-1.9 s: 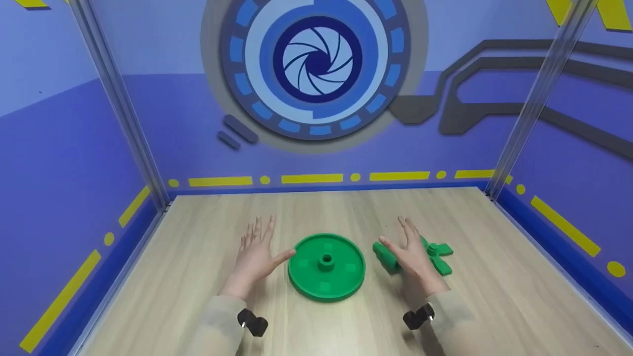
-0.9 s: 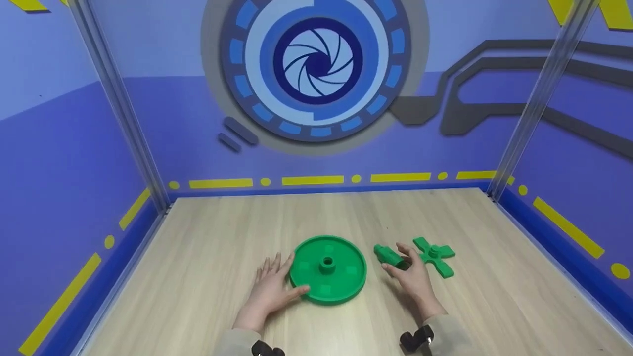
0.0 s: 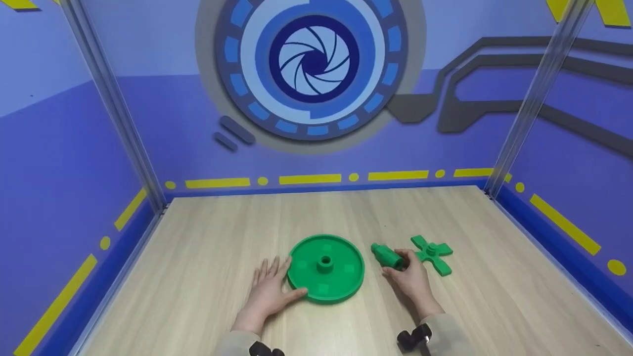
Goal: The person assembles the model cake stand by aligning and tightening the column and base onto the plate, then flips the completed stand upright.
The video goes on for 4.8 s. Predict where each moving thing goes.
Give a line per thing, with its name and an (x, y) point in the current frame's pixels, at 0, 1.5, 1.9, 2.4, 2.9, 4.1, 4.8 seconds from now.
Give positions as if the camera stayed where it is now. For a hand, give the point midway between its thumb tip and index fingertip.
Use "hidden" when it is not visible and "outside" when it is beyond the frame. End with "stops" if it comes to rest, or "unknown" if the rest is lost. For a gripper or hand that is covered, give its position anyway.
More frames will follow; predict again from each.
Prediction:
green cylindrical column: (388, 256) (386, 252) (380, 252) (361, 249) (343, 242) (327, 248) (327, 249)
right hand: (393, 261) (391, 251) (384, 250) (366, 246) (346, 240) (330, 245) (333, 247)

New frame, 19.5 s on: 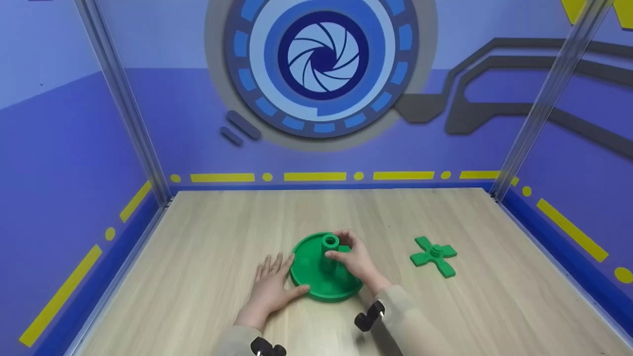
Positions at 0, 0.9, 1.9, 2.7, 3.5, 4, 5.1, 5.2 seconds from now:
right hand: (333, 247) (331, 245) (332, 247) (332, 244) (333, 245) (334, 245) (344, 244) (351, 244)

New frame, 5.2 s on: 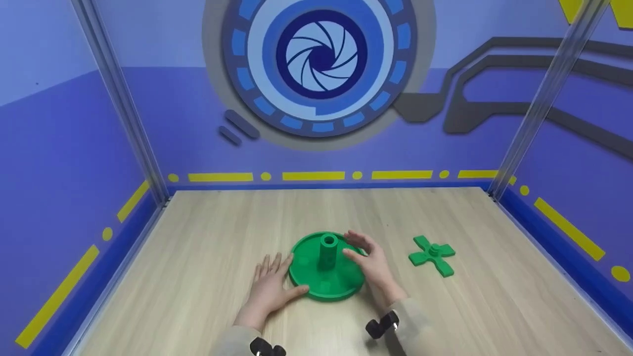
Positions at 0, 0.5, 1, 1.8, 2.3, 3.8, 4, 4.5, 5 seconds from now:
green cross-shaped base: (432, 254) (432, 254) (432, 254) (432, 254) (433, 254) (395, 236) (392, 238) (386, 235) (365, 226)
right hand: (350, 243) (395, 236) (433, 239) (445, 260) (442, 265) (416, 240) (415, 239) (408, 235) (387, 227)

